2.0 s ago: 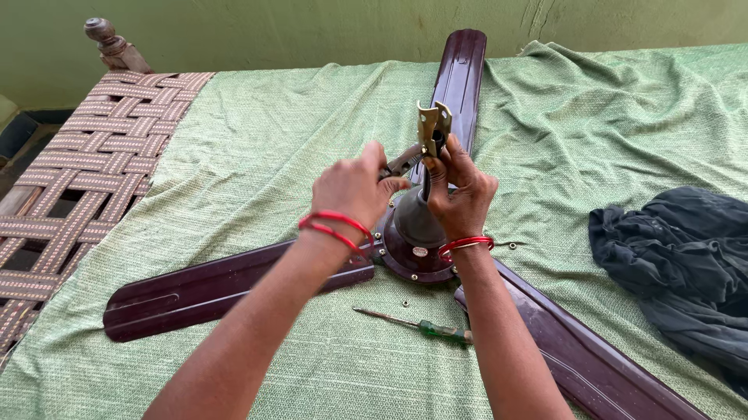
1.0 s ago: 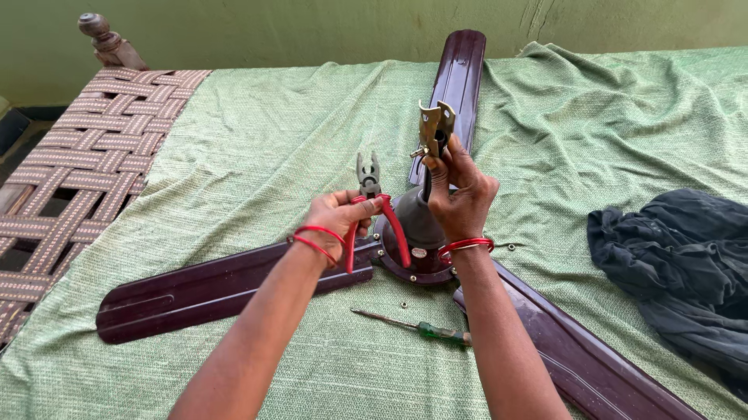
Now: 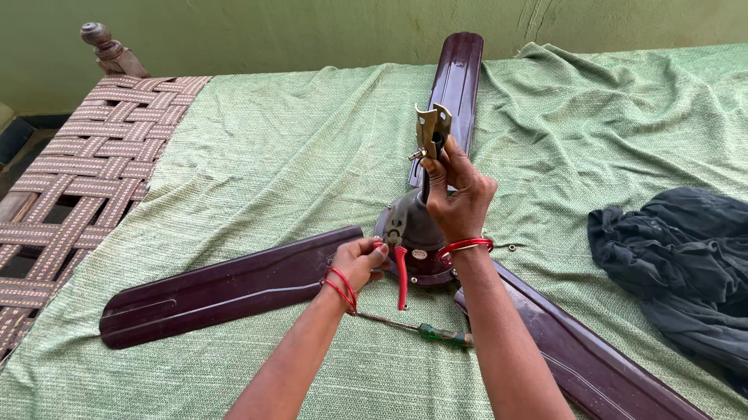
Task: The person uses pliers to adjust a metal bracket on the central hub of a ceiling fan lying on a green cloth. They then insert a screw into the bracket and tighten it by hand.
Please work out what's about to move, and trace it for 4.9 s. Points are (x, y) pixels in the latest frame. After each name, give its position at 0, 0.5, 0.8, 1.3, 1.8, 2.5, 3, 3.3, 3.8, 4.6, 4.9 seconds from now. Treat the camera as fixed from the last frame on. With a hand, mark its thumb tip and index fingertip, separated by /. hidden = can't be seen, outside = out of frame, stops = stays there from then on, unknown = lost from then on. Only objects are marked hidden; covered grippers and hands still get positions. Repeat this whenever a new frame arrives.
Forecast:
red-handled pliers: (392, 245) (364, 217) (373, 217) (339, 207) (313, 198) (376, 202) (356, 198) (357, 194) (323, 191) (351, 189) (350, 203)
left hand: (385, 245)/(389, 245) (375, 236)/(364, 214) (374, 233)/(381, 226) (335, 217)/(354, 216) (306, 213)/(330, 211) (390, 241)/(372, 211) (372, 235)/(347, 211) (343, 213)/(352, 210) (308, 218)/(342, 194) (355, 221)/(347, 202) (354, 238)/(343, 218)

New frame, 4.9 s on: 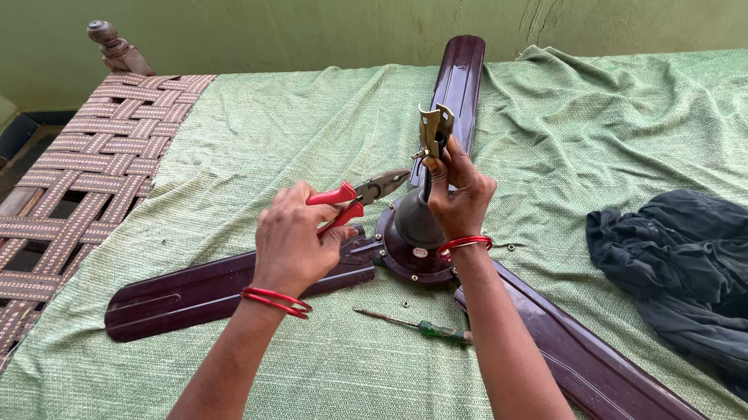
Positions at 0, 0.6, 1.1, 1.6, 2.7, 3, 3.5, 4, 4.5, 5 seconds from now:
red-handled pliers: (352, 201) (350, 179) (364, 177) (361, 175) (366, 177) (371, 175) (370, 168) (372, 168) stops
left hand: (356, 235)/(345, 215) (362, 227)/(343, 200) (369, 222)/(352, 201) (369, 218)/(350, 199) (358, 228)/(358, 195) (363, 228)/(359, 197) (352, 212)/(346, 197) (349, 201)/(357, 133) (349, 189)/(358, 150) (363, 177)/(361, 149)

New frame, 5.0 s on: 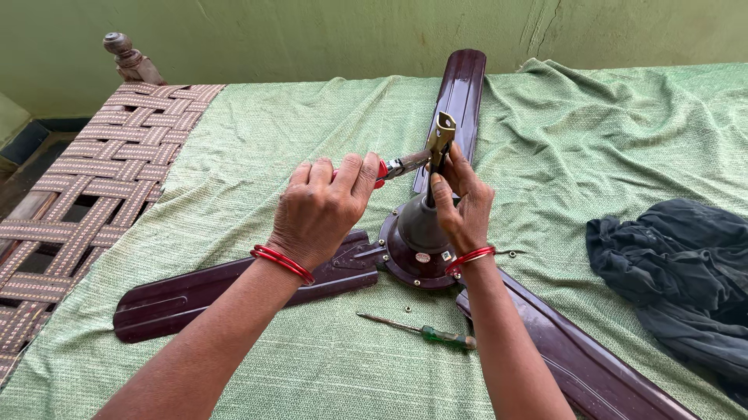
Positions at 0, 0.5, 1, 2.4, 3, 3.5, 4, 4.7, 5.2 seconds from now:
red-handled pliers: (381, 171) (380, 172) (379, 170) (376, 174) (376, 165) (379, 162) (381, 255) (400, 296) (396, 293)
left hand: (367, 182)/(366, 155) (363, 179)/(366, 153) (368, 174)/(356, 170) (358, 195)/(354, 184) (365, 178)/(350, 164) (371, 186)/(362, 148) (376, 267)/(372, 254) (393, 290)/(401, 285) (433, 157)/(424, 142)
right hand: (438, 178)/(452, 141) (433, 163)/(452, 134) (432, 152)/(442, 136) (432, 152)/(443, 134) (432, 150)/(443, 139) (435, 149)/(442, 139) stops

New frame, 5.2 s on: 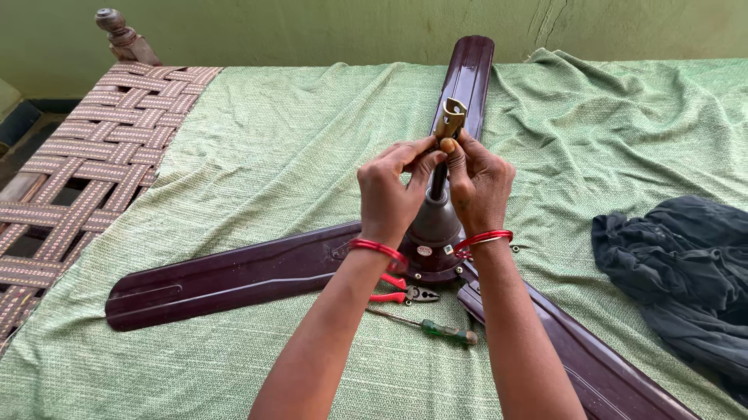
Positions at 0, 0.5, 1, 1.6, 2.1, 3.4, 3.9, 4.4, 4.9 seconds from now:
red-handled pliers: (399, 291) (399, 291) (399, 291) (400, 291) (396, 284) (370, 186) (330, 162) (341, 169) (367, 183)
left hand: (441, 151)/(432, 135) (437, 152)/(433, 139) (436, 164)/(434, 149) (388, 306)/(380, 294) (383, 298)/(375, 294) (367, 215)/(357, 201) (318, 195)/(337, 199) (336, 201)/(352, 213) (369, 217)/(359, 218)

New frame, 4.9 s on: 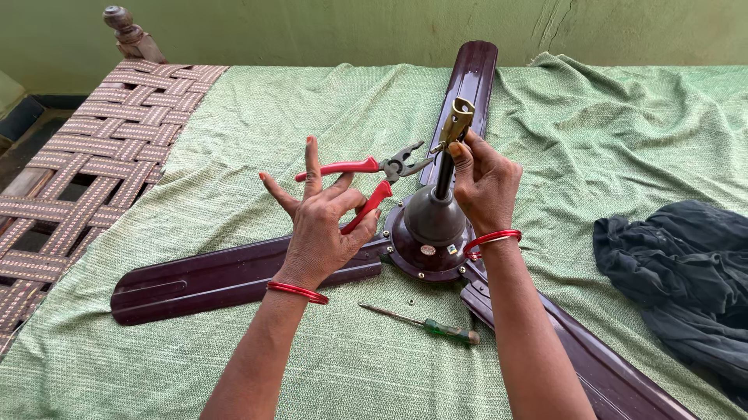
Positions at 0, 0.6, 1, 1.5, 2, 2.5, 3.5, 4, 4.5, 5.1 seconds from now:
red-handled pliers: (376, 177) (391, 165) (392, 169) (391, 168) (389, 167) (382, 174) (381, 183) (382, 183) (388, 173) (392, 169)
left hand: (377, 211)/(367, 212) (388, 198)/(377, 201) (384, 203)/(373, 201) (385, 205)/(373, 196) (381, 203)/(371, 196) (374, 199)/(364, 190) (346, 198)/(371, 205) (387, 216)/(386, 211) (391, 202)/(380, 208) (397, 200)/(384, 199)

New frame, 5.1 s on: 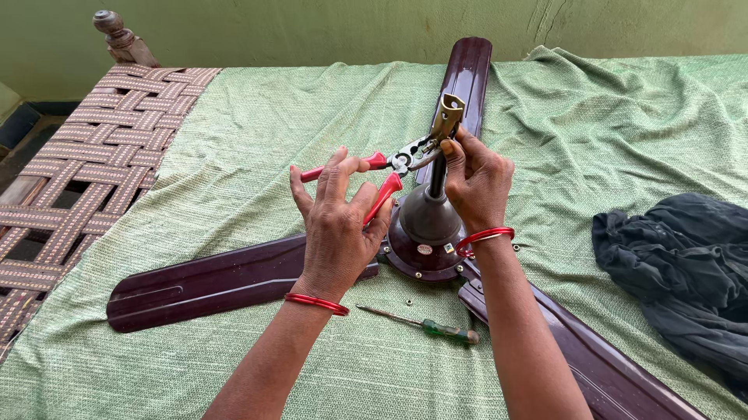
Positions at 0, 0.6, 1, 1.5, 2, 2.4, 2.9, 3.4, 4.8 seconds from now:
red-handled pliers: (383, 171) (385, 172) (383, 173) (387, 170) (385, 172) (385, 167) (387, 162) (390, 160) (405, 291)
left hand: (390, 202)/(377, 201) (391, 203)/(374, 195) (388, 200)/(376, 192) (393, 196)/(373, 143) (393, 198)/(374, 157) (391, 193)/(373, 143) (390, 177)/(381, 131) (372, 166)/(385, 131) (401, 304)/(405, 284)

